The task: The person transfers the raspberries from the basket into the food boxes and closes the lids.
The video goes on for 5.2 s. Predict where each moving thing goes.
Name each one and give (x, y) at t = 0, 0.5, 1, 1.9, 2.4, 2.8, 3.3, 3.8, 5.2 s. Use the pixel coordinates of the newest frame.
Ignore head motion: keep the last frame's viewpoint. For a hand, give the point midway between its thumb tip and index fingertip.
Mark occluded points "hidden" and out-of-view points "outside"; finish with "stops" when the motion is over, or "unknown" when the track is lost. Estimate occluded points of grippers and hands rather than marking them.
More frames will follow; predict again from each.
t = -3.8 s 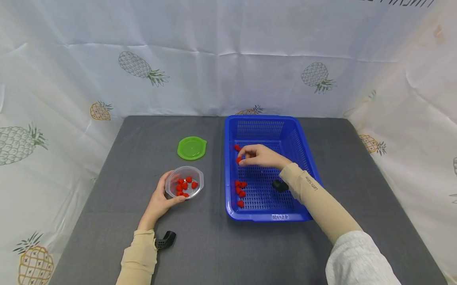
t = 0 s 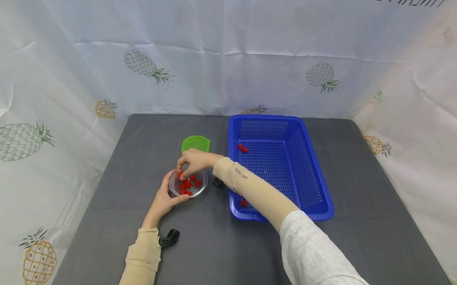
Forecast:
right hand: (179, 178) (179, 181) (178, 182) (174, 179) (175, 168) (187, 155) (212, 143) (230, 137) (247, 150)

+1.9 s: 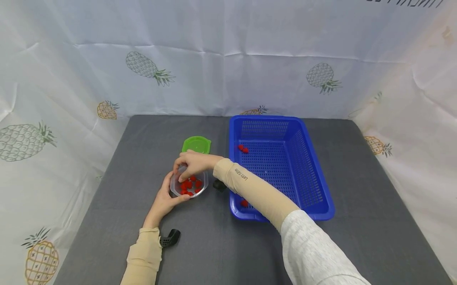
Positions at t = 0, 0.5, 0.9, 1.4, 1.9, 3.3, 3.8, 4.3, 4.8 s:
right hand: (175, 179) (175, 168) (188, 155) (212, 143) (230, 138) (247, 150) stops

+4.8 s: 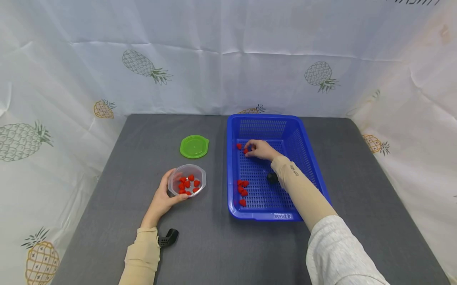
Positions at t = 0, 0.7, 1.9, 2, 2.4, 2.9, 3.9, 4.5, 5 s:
red raspberry: (246, 150) (245, 147) (240, 133) (237, 133) (223, 135) (201, 146) (175, 162) (175, 165) (181, 170)
right hand: (244, 153) (243, 148) (239, 135) (235, 135) (220, 138) (199, 149) (172, 165) (172, 168) (178, 174)

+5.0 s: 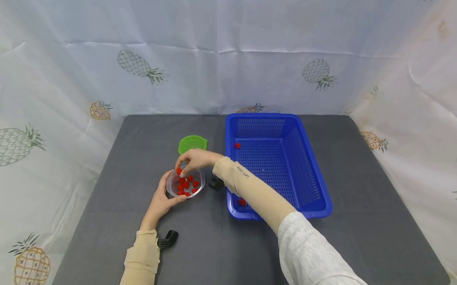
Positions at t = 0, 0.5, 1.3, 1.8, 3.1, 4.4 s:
red raspberry: (179, 171) (181, 176) (186, 179) stops
right hand: (176, 175) (179, 179) (177, 178) (172, 175) (218, 132) (239, 142)

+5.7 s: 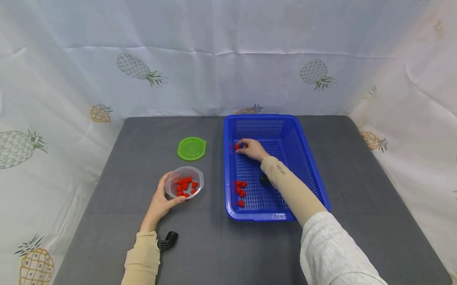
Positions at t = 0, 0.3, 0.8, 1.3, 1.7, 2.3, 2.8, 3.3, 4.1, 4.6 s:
red raspberry: (237, 146) (237, 147) (239, 141) (238, 135) (238, 130) (220, 134) (199, 147) (182, 152) (169, 159) (170, 169)
right hand: (236, 149) (236, 149) (238, 143) (238, 136) (237, 132) (220, 136) (198, 149) (183, 155) (167, 162) (170, 172)

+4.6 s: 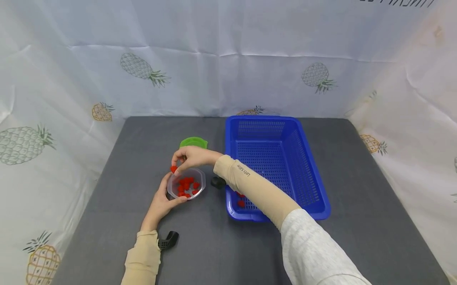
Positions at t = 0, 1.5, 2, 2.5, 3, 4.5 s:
red raspberry: (174, 169) (185, 180) hidden hidden hidden hidden
right hand: (173, 172) (181, 180) (176, 180) (173, 176) (181, 173) (242, 164)

